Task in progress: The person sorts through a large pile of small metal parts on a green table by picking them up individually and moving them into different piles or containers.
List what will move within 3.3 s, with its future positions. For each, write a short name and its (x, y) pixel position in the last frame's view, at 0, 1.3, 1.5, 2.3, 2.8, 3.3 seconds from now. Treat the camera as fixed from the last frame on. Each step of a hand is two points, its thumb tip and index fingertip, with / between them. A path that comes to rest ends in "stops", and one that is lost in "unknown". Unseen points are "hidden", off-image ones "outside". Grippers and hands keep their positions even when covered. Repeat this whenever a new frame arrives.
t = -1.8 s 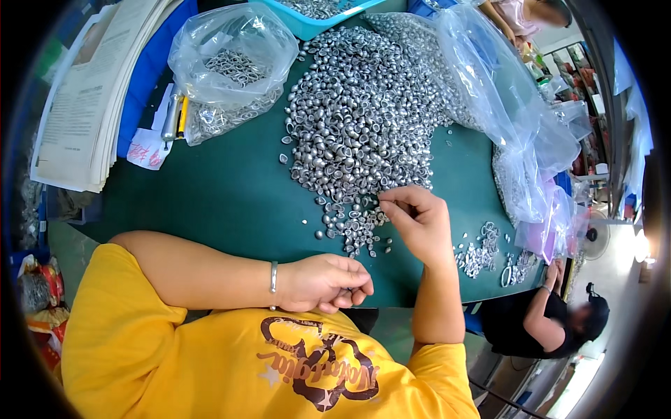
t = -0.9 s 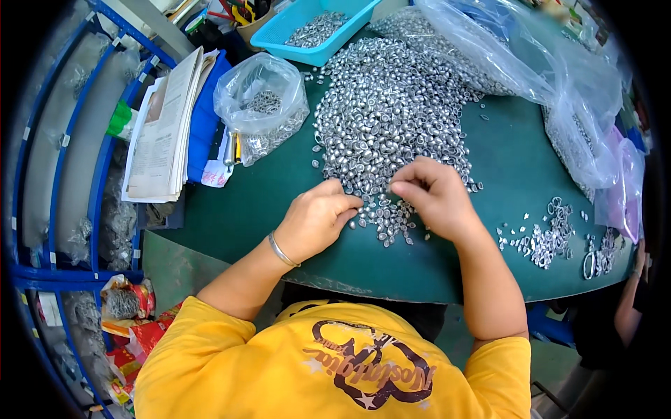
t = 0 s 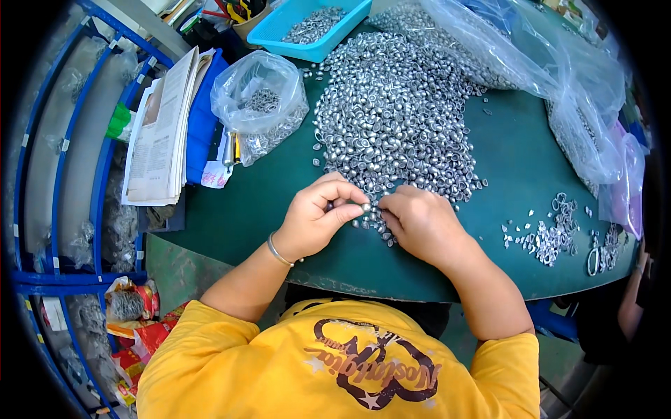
handful of silver metal caps: (366, 207) (327, 188) (321, 185) (337, 191) (344, 175) (329, 189)
left hand: (361, 208)/(362, 202) (352, 196)/(351, 189) (342, 186)/(342, 183) (358, 195)/(360, 191) (332, 168)/(344, 172) (325, 166)/(336, 170)
right hand: (391, 213)/(392, 212) (411, 172)/(400, 174) (415, 173)/(403, 173) (388, 187)/(385, 181) (367, 207)/(367, 204) (416, 181)/(413, 177)

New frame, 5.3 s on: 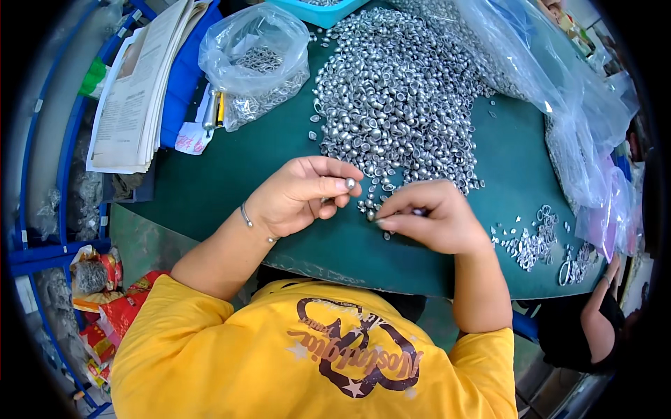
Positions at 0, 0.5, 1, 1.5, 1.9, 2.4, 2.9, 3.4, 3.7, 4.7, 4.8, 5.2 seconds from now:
handful of silver metal caps: (349, 183) (329, 188) (351, 195) (356, 197) (361, 199) (343, 182) (358, 186) (356, 184) (347, 185) (374, 189) hidden hidden
handful of silver metal caps: (418, 212) (433, 196) (429, 189) hidden hidden hidden hidden hidden hidden hidden hidden hidden
left hand: (340, 183)/(355, 173) (352, 198)/(359, 194) (368, 204)/(369, 200) (364, 217)/(364, 205) (362, 205)/(361, 195) (356, 190)/(362, 181) (356, 182)/(363, 179) (364, 182)/(368, 180) (369, 192)/(369, 185) (366, 180)/(378, 182) (366, 184)/(379, 189) (380, 186)/(387, 198)
right hand: (390, 220)/(387, 214) (405, 199)/(404, 194) (400, 192)/(404, 188) (394, 209)/(395, 199) (394, 209)/(393, 201) (389, 194)/(389, 185) (388, 191)/(384, 182) (384, 196)/(385, 187) (384, 197)/(385, 190) (383, 194)/(383, 180) (381, 197)/(381, 182) (382, 200)/(383, 189)

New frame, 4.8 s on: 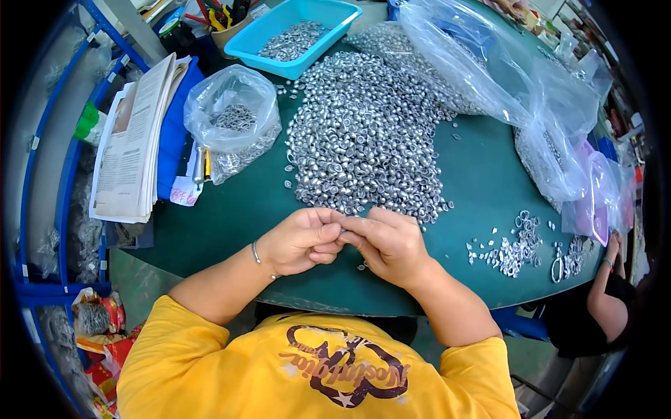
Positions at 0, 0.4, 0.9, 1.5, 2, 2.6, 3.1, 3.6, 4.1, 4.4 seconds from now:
handful of silver metal caps: hidden hidden hidden (373, 235) (428, 190) (498, 56) hidden hidden hidden hidden
left hand: (334, 222)/(347, 226) (345, 223)/(354, 233) (342, 236)/(361, 237) (328, 179)/(369, 173) (298, 169)/(332, 156) (264, 158)/(299, 161) (356, 244)/(366, 222) (361, 258)/(366, 250) (362, 245)/(365, 236) (372, 272)/(374, 264)
right hand: (348, 232)/(345, 219) (350, 234)/(348, 225) (350, 237)/(346, 235) (380, 184)/(349, 212) (441, 166)/(420, 156) (512, 42)/(501, 40) (380, 274)/(369, 241) (398, 281)/(396, 257) (427, 233)/(424, 227) (402, 267)/(402, 261)

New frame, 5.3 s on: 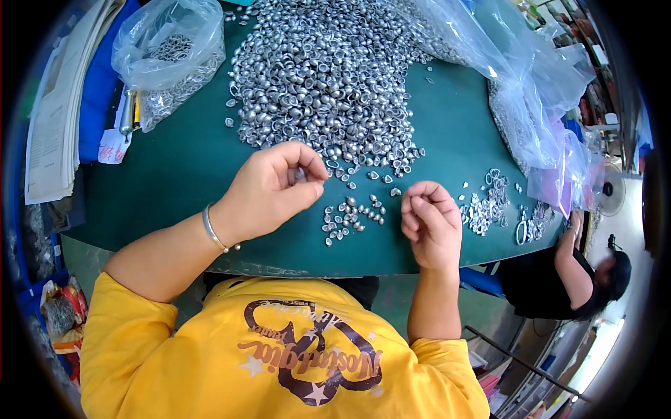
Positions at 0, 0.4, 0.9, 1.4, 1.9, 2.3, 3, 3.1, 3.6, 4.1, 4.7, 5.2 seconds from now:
handful of silver metal caps: (301, 175) (316, 165) (336, 153) (321, 146) (305, 139) (324, 157) (335, 170) (335, 171) (322, 174) (309, 177) (326, 149) (293, 145)
handful of silver metal caps: hidden (413, 177) (376, 171) (383, 159) (391, 145) (381, 152) hidden hidden hidden hidden (383, 149) (403, 141)
left hand: (316, 188)/(323, 177) (343, 202)/(348, 197) (327, 154)/(331, 149) (301, 127)/(312, 119) (310, 141)/(332, 112) (319, 148)/(335, 138) (326, 161)/(331, 153) (326, 162)/(331, 157) (328, 175)/(334, 169) (335, 190)/(338, 183) (312, 146)/(318, 139) (291, 108)/(326, 122)
right hand: (415, 199)/(410, 190) (421, 177)/(416, 173) (387, 175)/(386, 172) (341, 173)/(346, 167) (398, 147)/(387, 137) (372, 151)/(361, 144) (346, 176)/(347, 165) (345, 180)/(348, 171) (351, 190)/(353, 179) (353, 201)/(354, 196) (403, 140)/(367, 112) (414, 124)/(394, 120)

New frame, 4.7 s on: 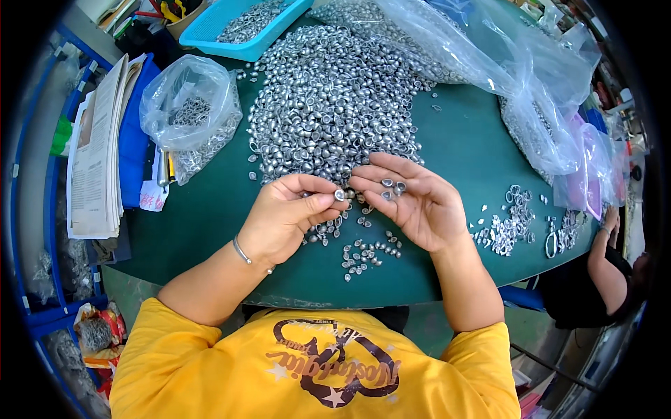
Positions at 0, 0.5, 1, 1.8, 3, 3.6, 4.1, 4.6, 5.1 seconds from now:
handful of silver metal caps: (340, 195) (310, 193) hidden hidden hidden (321, 198) (269, 184) hidden hidden
handful of silver metal caps: (392, 189) (411, 178) hidden hidden hidden hidden (365, 187) hidden hidden
left hand: (327, 193)/(332, 186) (304, 161)/(338, 169) (274, 151)/(297, 141) (316, 242)/(317, 233) (323, 207)/(324, 200) (314, 204)/(316, 199) (264, 166)/(273, 165) (296, 196)/(296, 190) (295, 194)/(293, 191)
right hand: (409, 178)/(374, 155) (420, 160)/(401, 159) (361, 210)/(359, 204) (346, 210)/(340, 204) (344, 200)/(344, 196) (341, 204)/(339, 199) (348, 190)/(344, 185) (322, 196)/(323, 190) (323, 191)/(315, 181)

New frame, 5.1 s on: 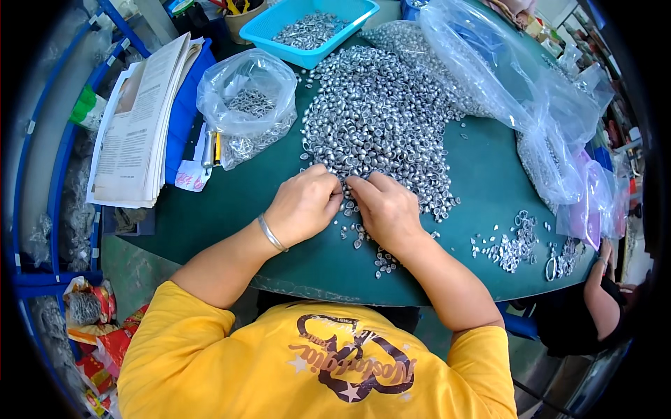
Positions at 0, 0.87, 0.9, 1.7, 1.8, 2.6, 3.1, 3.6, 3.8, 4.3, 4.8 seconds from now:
handful of silver metal caps: hidden (338, 190) (338, 190) hidden hidden hidden hidden (369, 181) (370, 175) hidden hidden
handful of silver metal caps: hidden (397, 185) (398, 188) hidden hidden hidden hidden (413, 178) (426, 183) (485, 116) (519, 71)
left hand: (336, 196)/(335, 192) (342, 187)/(353, 181) (339, 183)/(350, 178) (320, 178)/(317, 172) (315, 176)/(314, 171) (342, 166)/(346, 165) (365, 168)/(363, 170) (355, 153)/(384, 158) (345, 142)/(386, 147) (407, 222)/(416, 166) (330, 166)/(333, 140)
right hand: (362, 195)/(357, 185) (399, 180)/(385, 180) (402, 179)/(389, 179) (359, 199)/(355, 192) (356, 189)/(349, 186) (379, 150)/(372, 158) (373, 172)/(366, 168) (417, 175)/(407, 167) (425, 172)/(415, 168) (397, 166)/(374, 182) (543, 69)/(523, 61)

